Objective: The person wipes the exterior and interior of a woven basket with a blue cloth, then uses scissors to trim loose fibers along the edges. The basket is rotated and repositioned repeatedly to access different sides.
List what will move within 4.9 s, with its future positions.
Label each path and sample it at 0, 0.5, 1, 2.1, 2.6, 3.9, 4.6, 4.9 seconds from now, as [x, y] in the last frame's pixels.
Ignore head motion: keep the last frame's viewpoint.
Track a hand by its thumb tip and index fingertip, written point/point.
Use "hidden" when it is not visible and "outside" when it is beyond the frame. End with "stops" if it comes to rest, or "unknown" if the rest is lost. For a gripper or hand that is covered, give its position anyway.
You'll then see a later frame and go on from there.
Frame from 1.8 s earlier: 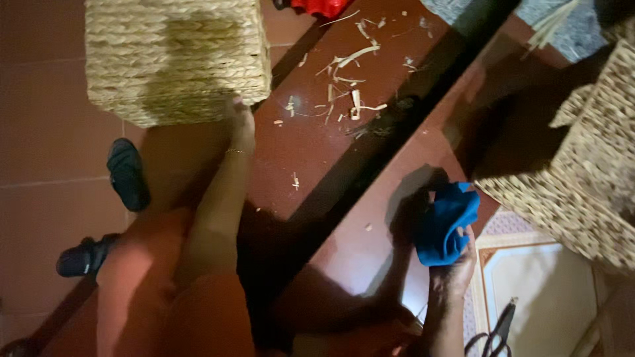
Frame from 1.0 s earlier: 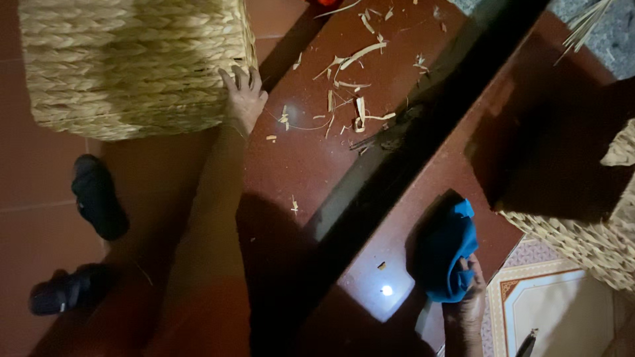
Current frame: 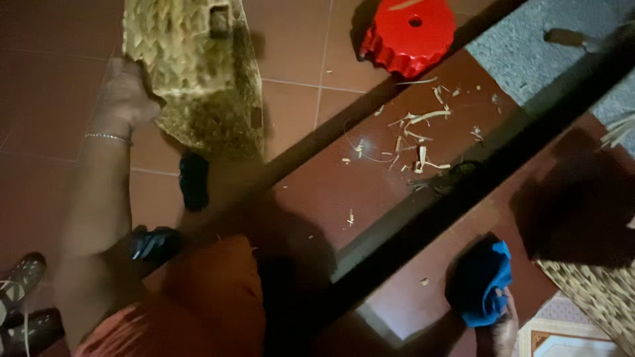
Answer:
woven rectangular basket: [196, 74] [194, 71] [207, 81] [438, 310] [398, 312] outside outside [419, 349]
blue cloth: [484, 282] [489, 285] [488, 284] outside outside [428, 327] [380, 287] [460, 320]
left hand: [153, 98]/[149, 85] [229, 31]/[218, 41] [193, 20]/[191, 19] [308, 243]/[306, 242] [289, 332]/[279, 321] outside outside [296, 356]/[288, 351]
right hand: [498, 292]/[494, 274] [498, 288]/[494, 270] [501, 292]/[494, 270] outside outside outside [399, 341]/[392, 316] outside/[482, 356]

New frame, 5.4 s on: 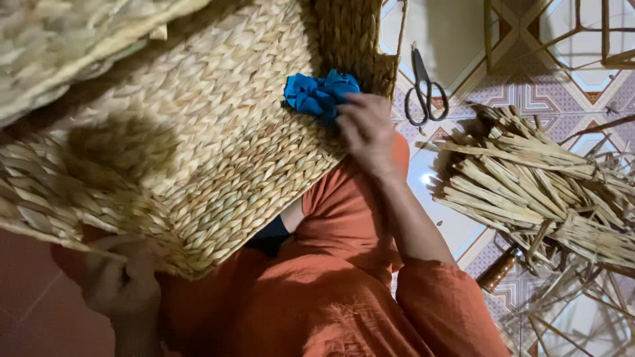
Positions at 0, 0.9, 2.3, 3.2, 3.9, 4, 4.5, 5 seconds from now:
woven rectangular basket: [203, 124] [183, 124] [204, 119] [211, 122] [213, 116] [214, 118] [227, 113] [202, 111]
blue cloth: [319, 95] [301, 75] stops
black metal scissors: [424, 89] [456, 72] [312, 143] [298, 172] [351, 79] [354, 79] [356, 79] [356, 93]
left hand: [131, 248]/[139, 252] [135, 231]/[143, 234] [245, 177]/[247, 173] [249, 178]/[250, 179] [252, 196]/[251, 193] [251, 191]/[248, 189] outside [10, 145]/outside
right hand: [350, 119]/[353, 110] [439, 81]/[452, 69] [313, 160]/[306, 128] [317, 177]/[300, 167] [355, 101]/[360, 81] [356, 102]/[363, 83] [355, 99]/[367, 81] [347, 108]/[367, 73]

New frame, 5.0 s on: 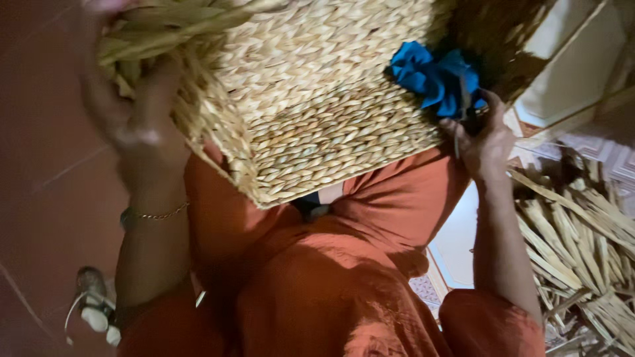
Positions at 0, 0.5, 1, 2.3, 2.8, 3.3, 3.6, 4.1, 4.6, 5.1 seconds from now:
woven rectangular basket: [322, 84] [334, 75] [317, 62] [321, 61] [337, 46] [326, 53] [334, 49] [337, 52] [337, 51] [339, 41]
black metal scissors: [463, 111] [426, 122] [286, 169] [507, 145] [520, 130] [551, 174] [453, 158] [443, 128] [444, 129] [557, 181]
left hand: [166, 69]/[130, 21] [173, 62]/[139, 8] [177, 107]/[134, 41] [217, 80]/[216, 58] [408, 101]/[416, 94] [428, 96]/[430, 92] [435, 85]/[432, 80] [436, 87]/[430, 76] [434, 76]/[433, 62] [397, 69]/[405, 65]
right hand: [446, 123]/[486, 94] [415, 135]/[430, 126] [272, 186]/[283, 165] [488, 126]/[504, 114] [496, 131]/[506, 119] [549, 164]/[523, 170] [480, 145]/[431, 138] [471, 113]/[428, 114] [467, 107]/[432, 110] [565, 179]/[532, 164]

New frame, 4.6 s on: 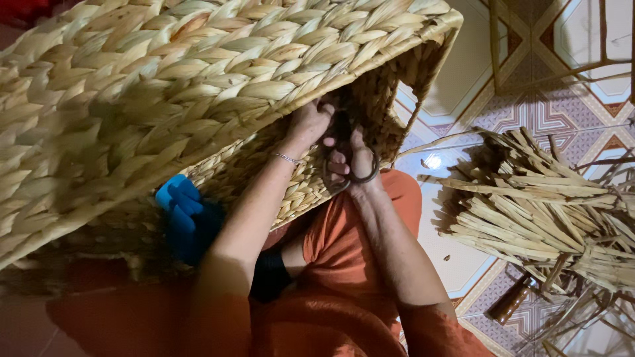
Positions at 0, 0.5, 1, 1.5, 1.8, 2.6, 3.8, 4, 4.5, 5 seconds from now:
woven rectangular basket: [218, 124] [200, 129] [200, 129] [196, 134] [200, 132] [206, 135] [199, 135] [200, 135] [191, 133] [192, 135]
black metal scissors: [347, 154] [450, 178] [441, 160] [395, 191] [368, 176] [362, 175] [345, 175] stops
left hand: [328, 102]/[321, 90] [279, 119]/[284, 114] [270, 147]/[272, 142] [311, 157]/[312, 160] [307, 151]/[310, 153] [314, 158]/[315, 161] [308, 153]/[309, 157] [307, 154]/[307, 158] [303, 157]/[304, 159] [298, 160]/[300, 161]
right hand: [360, 127]/[330, 141] [452, 177]/[427, 166] [426, 167]/[430, 148] [390, 200]/[396, 165] [365, 200]/[367, 160] [351, 195]/[351, 157] [359, 191]/[342, 177] [350, 190]/[343, 162] [356, 188]/[343, 170] [342, 189]/[337, 161]

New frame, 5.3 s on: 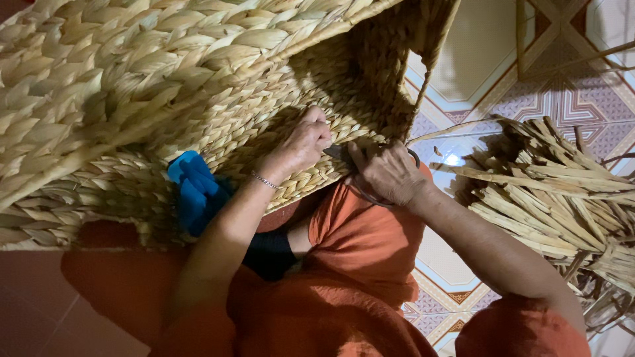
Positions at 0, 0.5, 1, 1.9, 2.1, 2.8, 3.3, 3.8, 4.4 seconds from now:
woven rectangular basket: [218, 111] [218, 112] [208, 115] [221, 122] [222, 124] [225, 123] stops
black metal scissors: [359, 160] [359, 160] [394, 167] [401, 142] [400, 141] [337, 162] [342, 160] [326, 158] [328, 163]
left hand: [325, 142]/[325, 142] [327, 140]/[326, 142] [254, 111]/[248, 105] [284, 159]/[302, 147] [290, 152]/[295, 151] [283, 149]/[288, 143] [291, 151]/[294, 152] stops
right hand: [351, 179]/[355, 141] [348, 178]/[350, 140] [389, 178]/[392, 140] [391, 155]/[403, 126] [391, 155]/[402, 126] [336, 180]/[328, 142] [342, 182]/[333, 141] [323, 177]/[315, 139] [336, 173]/[320, 149]

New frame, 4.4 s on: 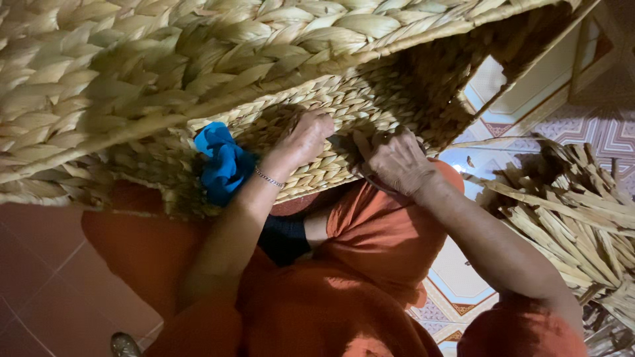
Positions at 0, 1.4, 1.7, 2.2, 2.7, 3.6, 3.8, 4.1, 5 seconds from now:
black metal scissors: [363, 153] [484, 105] [477, 102] [476, 115] [478, 159] [394, 195] [389, 192] [383, 192] [432, 181]
left hand: [320, 133]/[326, 133] [49, 149]/[24, 145] [38, 125]/[15, 104] [214, 168]/[205, 157] [334, 168]/[343, 166] [343, 166]/[346, 159] [342, 167]/[347, 159] [338, 166]/[348, 162] [283, 127]/[280, 130]
right hand: [371, 165]/[357, 138] [483, 101]/[495, 76] [464, 100]/[487, 70] [460, 111]/[486, 85] [464, 160]/[478, 139] [387, 215]/[386, 173] [384, 212]/[383, 170] [393, 206]/[381, 168] [427, 189]/[433, 152]

